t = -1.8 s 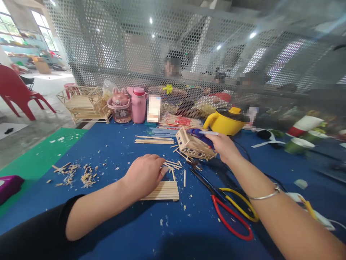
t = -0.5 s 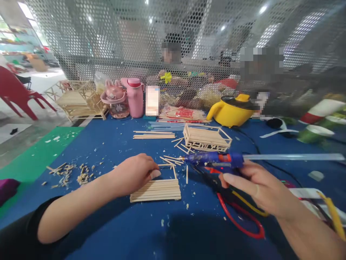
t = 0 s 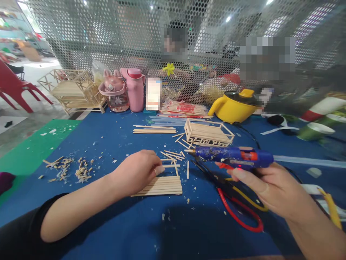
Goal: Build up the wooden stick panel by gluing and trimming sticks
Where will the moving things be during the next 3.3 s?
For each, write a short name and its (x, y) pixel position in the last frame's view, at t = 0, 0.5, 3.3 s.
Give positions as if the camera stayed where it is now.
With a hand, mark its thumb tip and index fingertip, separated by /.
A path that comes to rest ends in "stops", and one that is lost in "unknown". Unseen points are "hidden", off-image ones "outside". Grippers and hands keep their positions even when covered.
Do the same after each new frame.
blue hot glue gun: (236, 157) hidden (177, 146)
trimmed wooden stick: hidden (121, 154) (135, 208)
left hand: (161, 164)/(158, 169) (118, 162)/(119, 167) (127, 200)/(130, 214)

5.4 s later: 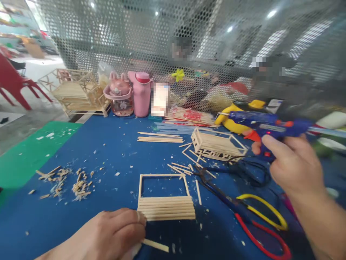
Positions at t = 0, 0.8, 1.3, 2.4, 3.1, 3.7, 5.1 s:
blue hot glue gun: (265, 125) (238, 144) stops
trimmed wooden stick: (148, 243) (167, 187) (171, 192) (173, 195) (167, 195) stops
left hand: (141, 243)/(154, 240) (170, 185)/(173, 191) (173, 191)/(180, 198) (176, 191)/(181, 196) (141, 221)/(132, 186) (142, 220)/(144, 191) (148, 226)/(145, 190)
right hand: (259, 138)/(255, 151) (260, 170)/(256, 147) (222, 234)/(218, 217) (215, 223)/(211, 213) (194, 223)/(201, 191) (192, 223)/(198, 192) (200, 223)/(201, 193)

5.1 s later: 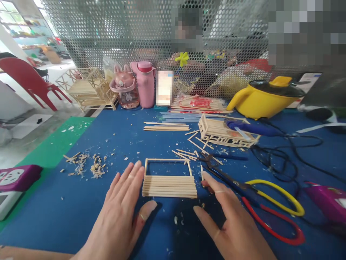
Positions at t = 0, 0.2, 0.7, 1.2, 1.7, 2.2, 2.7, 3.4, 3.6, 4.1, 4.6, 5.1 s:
scissors with red and yellow handles: (250, 194) (250, 194) (250, 194) (250, 194) (246, 192) (253, 197) (268, 211) (265, 194) stops
left hand: (151, 199)/(147, 169) (163, 197)/(168, 177) (162, 193)/(167, 177) (162, 193)/(168, 178) (163, 193)/(170, 179) (160, 193)/(169, 180) (160, 193)/(170, 180) (164, 192)/(171, 181) (161, 192)/(170, 180) (148, 200)/(135, 173) (146, 198)/(142, 173) (143, 200)/(134, 172)
right hand: (199, 200)/(202, 173) (196, 195)/(191, 173) (195, 192)/(189, 174) (194, 191)/(188, 175) (236, 186)/(233, 177) (281, 219)/(264, 198) (281, 235)/(266, 212) (193, 195)/(188, 173) (193, 195)/(187, 175) (180, 210)/(196, 176) (180, 207)/(192, 176) (186, 208)/(198, 175)

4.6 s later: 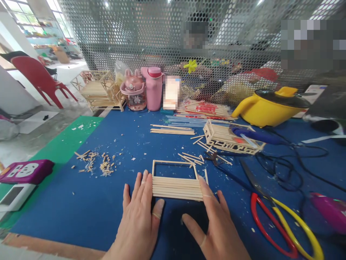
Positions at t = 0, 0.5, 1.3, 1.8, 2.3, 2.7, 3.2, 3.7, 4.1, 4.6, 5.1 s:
long wooden stick: hidden hidden hidden hidden (174, 129) (175, 130) (188, 165) (197, 176) (239, 178) (254, 192) (235, 193)
left hand: (154, 199)/(151, 174) (150, 200)/(143, 173) (154, 202)/(149, 174) (150, 208)/(148, 176) (160, 133)/(159, 127) (160, 136)/(159, 130) (152, 162)/(166, 162) (160, 158)/(170, 160) (176, 178)/(171, 173) (176, 184)/(179, 187) (181, 207)/(177, 165)
right hand: (187, 210)/(199, 180) (193, 211)/(205, 180) (200, 220)/(204, 178) (202, 223)/(204, 178) (230, 181)/(228, 155) (219, 177)/(210, 161) (217, 170)/(205, 160) (225, 183)/(215, 182) (269, 191)/(280, 157) (263, 197)/(243, 186) (260, 189)/(252, 189)

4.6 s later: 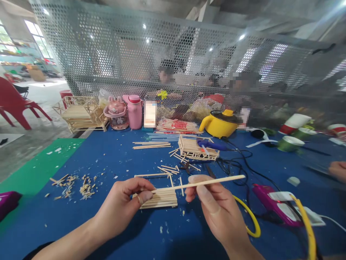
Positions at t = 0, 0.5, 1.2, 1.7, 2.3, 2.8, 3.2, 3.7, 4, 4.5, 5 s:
long wooden stick: (197, 184) (187, 187) (197, 178) (166, 193) (165, 179) (163, 185) stops
left hand: (150, 190)/(153, 193) (149, 202)/(147, 173) (152, 196)/(153, 181) (144, 187)/(148, 182) (138, 175)/(137, 173) (124, 186)/(127, 184) (135, 207)/(131, 186) (136, 206)/(133, 186) stops
right hand: (198, 185)/(190, 181) (198, 180)/(196, 182) (196, 176)/(187, 179) (169, 199)/(163, 196) (180, 180)/(175, 181) (178, 182)/(171, 182) (178, 183)/(172, 183) (178, 184)/(171, 184) (176, 184)/(173, 187) stops

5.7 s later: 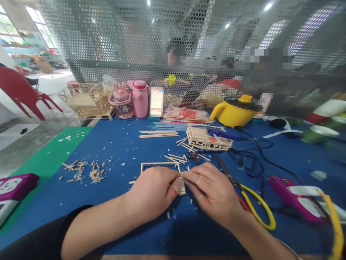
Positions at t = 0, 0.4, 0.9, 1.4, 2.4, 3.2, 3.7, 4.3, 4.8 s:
long wooden stick: (169, 177) (171, 179) (167, 168) (172, 172) (172, 161) (170, 162) (176, 170) (178, 172) (179, 172)
cutting pliers with dark blue handles: (203, 160) (203, 160) (203, 160) (214, 159) (266, 153) (205, 179) (200, 181) stops
left hand: (176, 180)/(180, 190) (173, 179)/(176, 190) (170, 169)/(165, 184) (177, 169)/(179, 186) (181, 159)/(188, 170) (178, 159)/(177, 176) (181, 169)/(182, 185) (182, 173)/(187, 183) (182, 171)/(184, 185)
right hand: (188, 180)/(180, 176) (205, 180)/(200, 164) (216, 176)/(211, 170) unknown

